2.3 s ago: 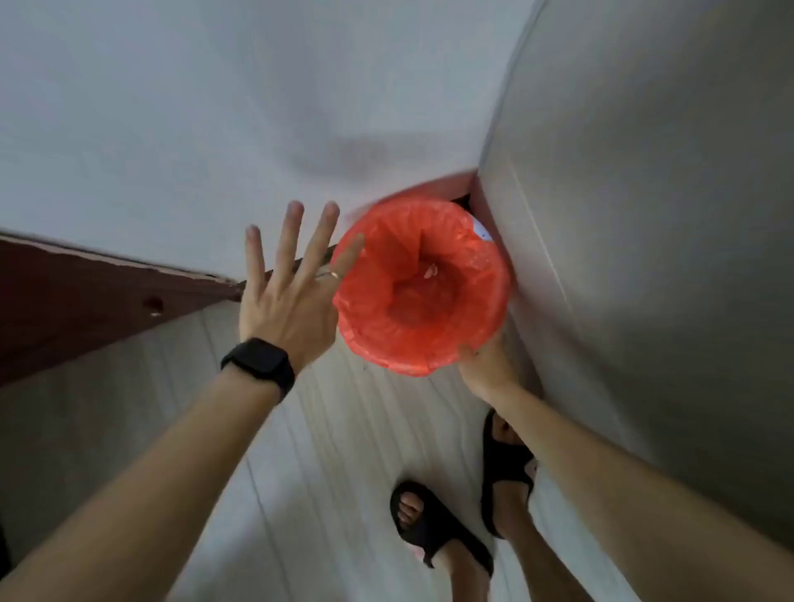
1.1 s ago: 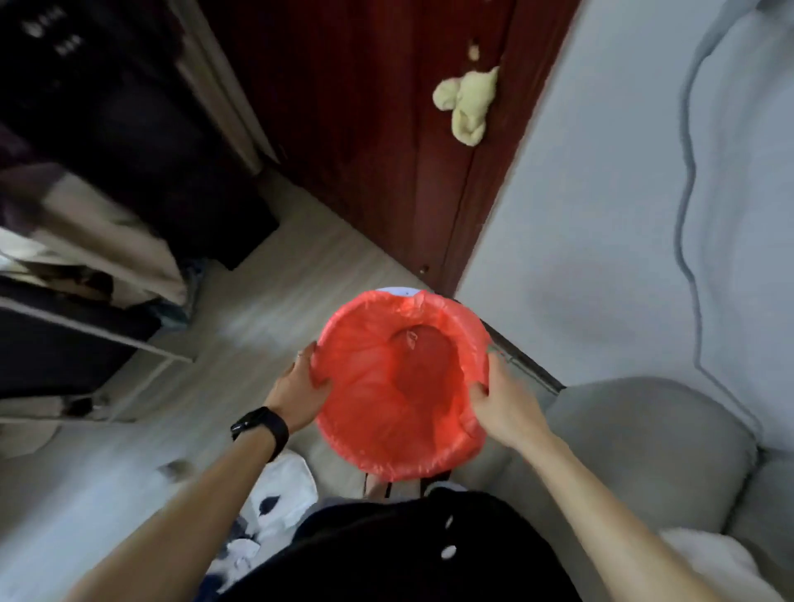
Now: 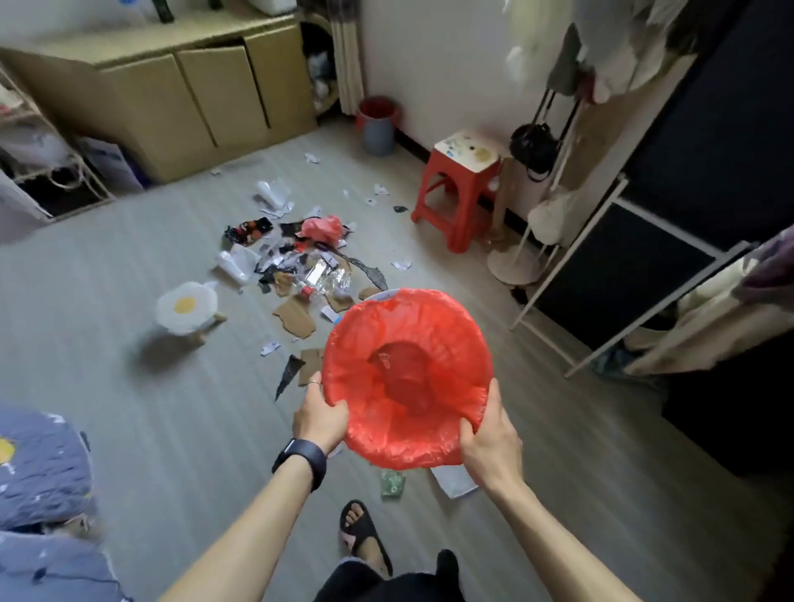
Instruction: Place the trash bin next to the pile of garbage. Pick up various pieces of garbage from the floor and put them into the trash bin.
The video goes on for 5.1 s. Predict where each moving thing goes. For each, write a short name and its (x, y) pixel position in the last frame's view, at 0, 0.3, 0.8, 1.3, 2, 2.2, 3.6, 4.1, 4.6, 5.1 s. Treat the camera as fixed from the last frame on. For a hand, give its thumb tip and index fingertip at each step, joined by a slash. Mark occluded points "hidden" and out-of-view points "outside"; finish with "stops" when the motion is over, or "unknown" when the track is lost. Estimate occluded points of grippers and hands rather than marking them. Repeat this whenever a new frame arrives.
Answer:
trash bin with red liner: (407, 376) (319, 346) (249, 295) (207, 238) (238, 178) (240, 161) (153, 184) (175, 218) stops
white paper scrap: (269, 349) (269, 349) (269, 349) (269, 349) (269, 349) (269, 349) (269, 349) (269, 349) (269, 349) (233, 362)
left hand: (344, 405)/(336, 377) (241, 355)/(237, 347) (170, 296)/(170, 292) (109, 236)/(116, 234) (135, 138)/(142, 143) (153, 129)/(157, 130) (118, 186)/(118, 186) (150, 224)/(147, 229) (196, 261)/(202, 262) (210, 285)/(211, 292)
right hand: (467, 419)/(498, 373) (366, 359)/(377, 314) (289, 291)/(289, 269) (221, 219)/(233, 205) (234, 167)/(254, 160) (240, 149)/(258, 143) (161, 165)/(181, 173) (194, 250)/(202, 251) (208, 270)/(218, 271) (233, 295)/(238, 291)

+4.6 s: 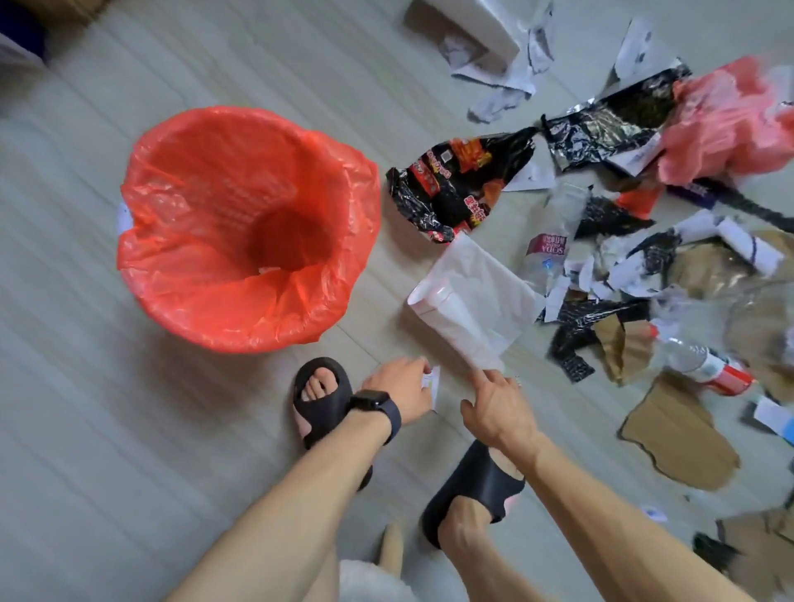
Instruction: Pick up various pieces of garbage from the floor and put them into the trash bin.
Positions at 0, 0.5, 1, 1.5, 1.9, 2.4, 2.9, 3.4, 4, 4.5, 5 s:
trash bin with red liner: (248, 228) (248, 228) (248, 228) (248, 228) (258, 269) (258, 343) stops
white paper scrap: (431, 385) (449, 401) (386, 347) (241, 224) (301, 290) stops
long black plastic wrapper: (583, 330) (583, 330) (583, 330) (583, 330) (583, 330) (583, 330) (583, 330) (583, 330) (609, 355) (543, 183) (38, 265)
torn brown cardboard scrap: (623, 348) (623, 348) (623, 348) (623, 348) (623, 348) (623, 348) (623, 348) (623, 348) (661, 396) (575, 349) (575, 349)
left hand: (424, 385)/(428, 367) (435, 385)/(438, 395) (476, 362)/(484, 359) (232, 225)/(247, 203) (237, 291)/(212, 240) (299, 327)/(305, 299) (506, 337)/(516, 314) (569, 360)/(601, 336) (596, 352)/(628, 345) (453, 222)/(530, 165) outside
right hand: (468, 401)/(473, 377) (503, 405)/(505, 384) (542, 382)/(527, 367) (345, 253)/(351, 256) (308, 314)/(358, 258) (429, 344)/(424, 309) (608, 384)/(625, 356) (587, 368)/(633, 342) (654, 402)/(656, 395) (690, 339)/(709, 314) (292, 178)/(299, 179)

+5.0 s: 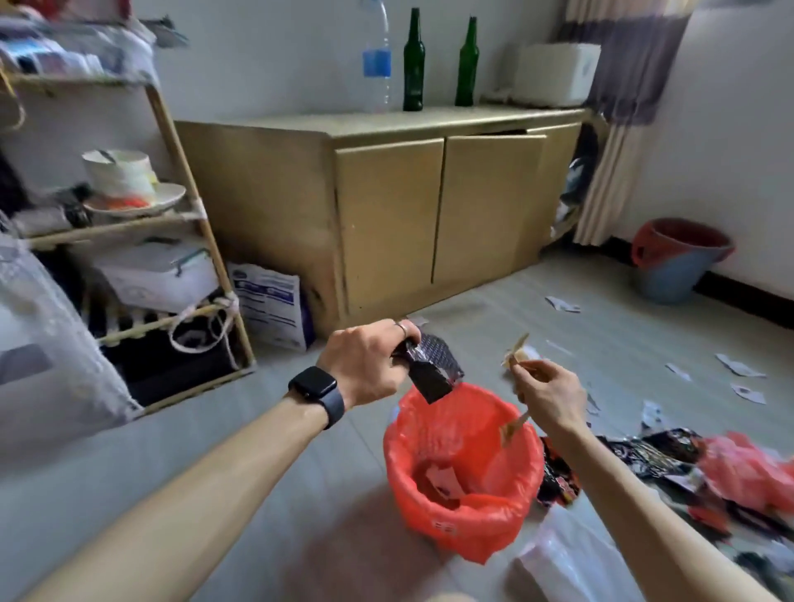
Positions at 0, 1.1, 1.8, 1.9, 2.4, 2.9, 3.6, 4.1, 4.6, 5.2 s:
trash bin with red liner: (463, 469) (463, 469) (463, 469) (463, 469) (463, 469) (463, 469) (463, 469) (427, 471) (401, 477) (401, 477)
long black plastic wrapper: (431, 365) (465, 454) (467, 468) (465, 464) (479, 442) (468, 441) (449, 437) (433, 472) (432, 480) (432, 480)
left hand: (399, 359)/(414, 340) (449, 449)/(458, 402) (472, 455)/(475, 436) (473, 444)/(476, 429) (480, 420)/(481, 415) (455, 430)/(470, 418) (448, 433)/(451, 421) (444, 503)/(444, 468) (505, 443)/(512, 437) outside
right hand: (512, 365)/(509, 369) (476, 439)/(473, 429) (509, 458)/(492, 442) (504, 444)/(494, 434) (480, 449)/(479, 434) (472, 442)/(472, 427) (498, 448)/(495, 426) (503, 474)/(527, 439) (556, 490)/(568, 499) outside

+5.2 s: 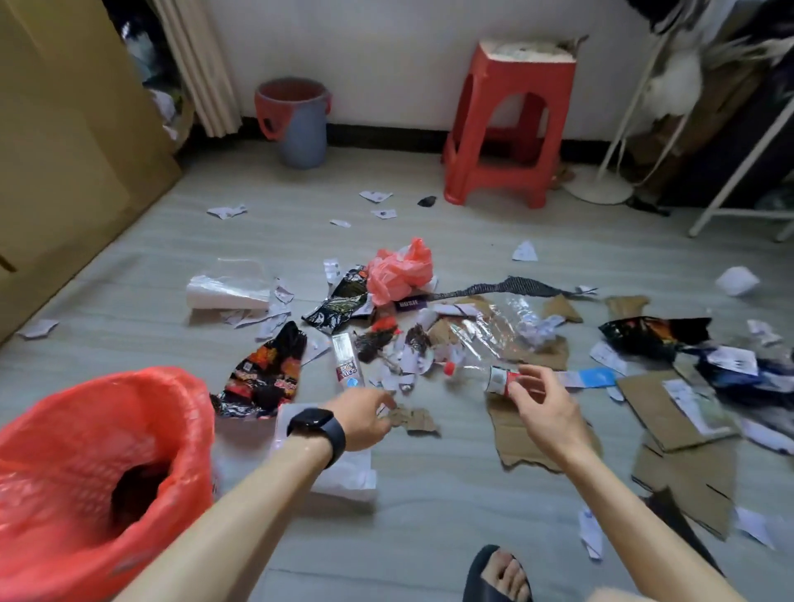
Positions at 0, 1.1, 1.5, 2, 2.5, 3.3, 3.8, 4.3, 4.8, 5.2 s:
trash bin with red liner: (99, 484) (99, 484) (99, 484) (99, 484) (99, 484) (99, 484) (99, 484) (99, 484) (183, 480) (187, 485)
torn brown cardboard scrap: (414, 421) (425, 455) (449, 461) (481, 458) (489, 457) (395, 358) (28, 434) hidden hidden hidden
folded white paper scrap: (591, 532) (602, 521) (594, 533) (613, 534) (633, 535) hidden hidden hidden hidden hidden
pointed black plastic piece: (676, 519) (676, 519) (676, 519) (676, 519) (692, 530) (500, 409) (124, 409) (101, 462) (86, 541) (86, 541)
left hand: (386, 414)/(393, 401) (430, 476)/(433, 469) (444, 468)/(462, 447) (486, 460)/(494, 451) (498, 459)/(504, 451) (393, 367)/(414, 356) (35, 450)/(21, 427) (60, 493)/(38, 465) outside outside
right hand: (508, 383)/(513, 370) (561, 536)/(561, 516) (578, 535)/(598, 530) (593, 464)/(596, 471) (636, 518)/(659, 514) (511, 408)/(511, 407) (144, 388)/(153, 376) (120, 470)/(99, 453) (175, 490)/(183, 479) (179, 494)/(171, 440)

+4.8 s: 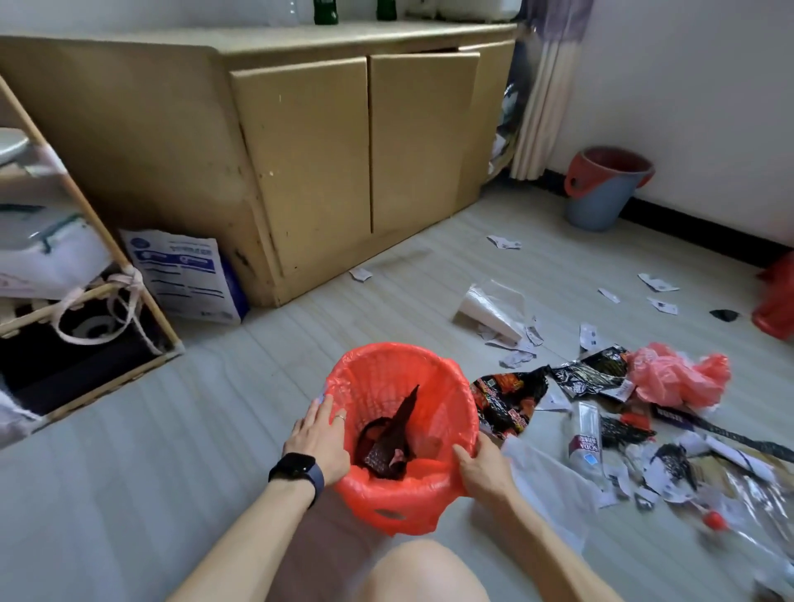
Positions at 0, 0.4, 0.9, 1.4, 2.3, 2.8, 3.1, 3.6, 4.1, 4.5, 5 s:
trash bin with red liner: (402, 434) (404, 443) (399, 453) (398, 461) (401, 461) (398, 462) (393, 465) (359, 436) stops
small white paper pieces: (610, 484) (610, 484) (610, 484) (610, 484) (610, 484) (610, 484) (610, 484) (610, 484) (610, 484) (614, 474) (643, 462)
bunch of crumpled white paper: (664, 478) (664, 478) (664, 478) (664, 478) (664, 478) (664, 478) (664, 478) (664, 478) (664, 478) (654, 478) (689, 523)
crumpled black plastic wad: (672, 462) (672, 462) (672, 462) (672, 462) (672, 462) (672, 462) (672, 462) (672, 462) (672, 462) (672, 462) (680, 491)
left hand: (338, 446)/(343, 404) (343, 424)/(321, 408) (322, 392)/(319, 400) (334, 391)/(321, 392) (322, 391)/(329, 389) (346, 396)/(335, 369) (346, 397)/(332, 379) (539, 393)/(541, 353) (610, 481)/(630, 459) (601, 483)/(623, 470) (649, 461)/(648, 458)
right hand: (456, 452)/(457, 446) (468, 460)/(471, 413) (458, 444)/(476, 391) (448, 434)/(474, 391) (453, 428)/(473, 384) (448, 432)/(471, 388) (448, 435)/(467, 386) (633, 427)/(634, 429) (677, 521)/(690, 497) (642, 493)/(654, 464) (688, 536)/(693, 511)

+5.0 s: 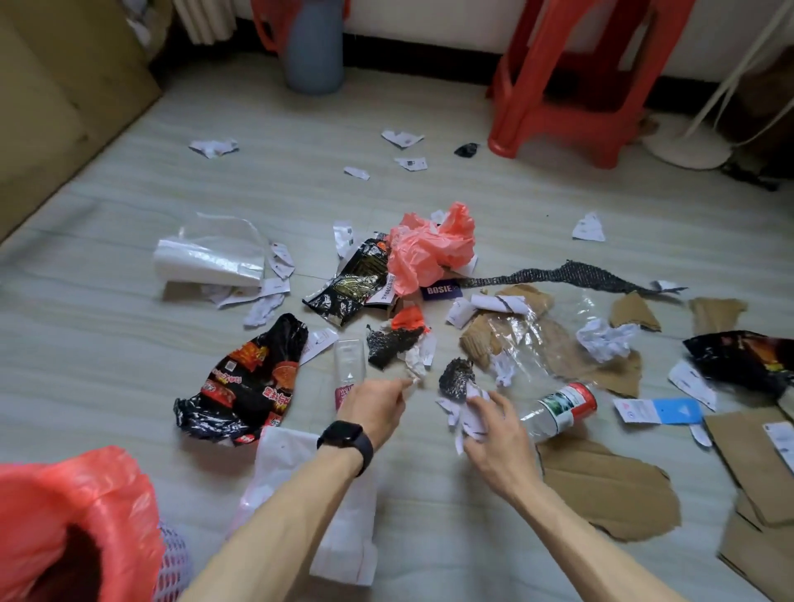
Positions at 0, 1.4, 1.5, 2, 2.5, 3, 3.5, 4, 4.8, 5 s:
trash bin with red liner: (81, 531) (103, 566) (65, 554) (65, 554) (65, 554) (65, 554) (65, 554) (65, 554) outside outside
bunch of crumpled white paper: (466, 417) outside stops
black plastic scrap with paper: (391, 344) (391, 344) (391, 344) (391, 344) (391, 344) (394, 351) (374, 324) outside outside outside
crumpled black plastic wad: (457, 379) (455, 378) (455, 378) (455, 378) (455, 378) (446, 399) (469, 372) (93, 429) outside outside
left hand: (408, 384)/(411, 374) outside outside (207, 431)/(229, 343) (405, 439)/(415, 397) (411, 375)/(412, 368) (364, 347)/(379, 333) outside outside outside
right hand: (466, 437)/(466, 403) outside/(74, 533) outside/(73, 533) (406, 376)/(411, 341) (488, 453)/(491, 422) (462, 426)/(452, 410) (479, 379)/(465, 377) (66, 465)/(82, 459) (83, 592)/(92, 491) (60, 595)/(62, 495)

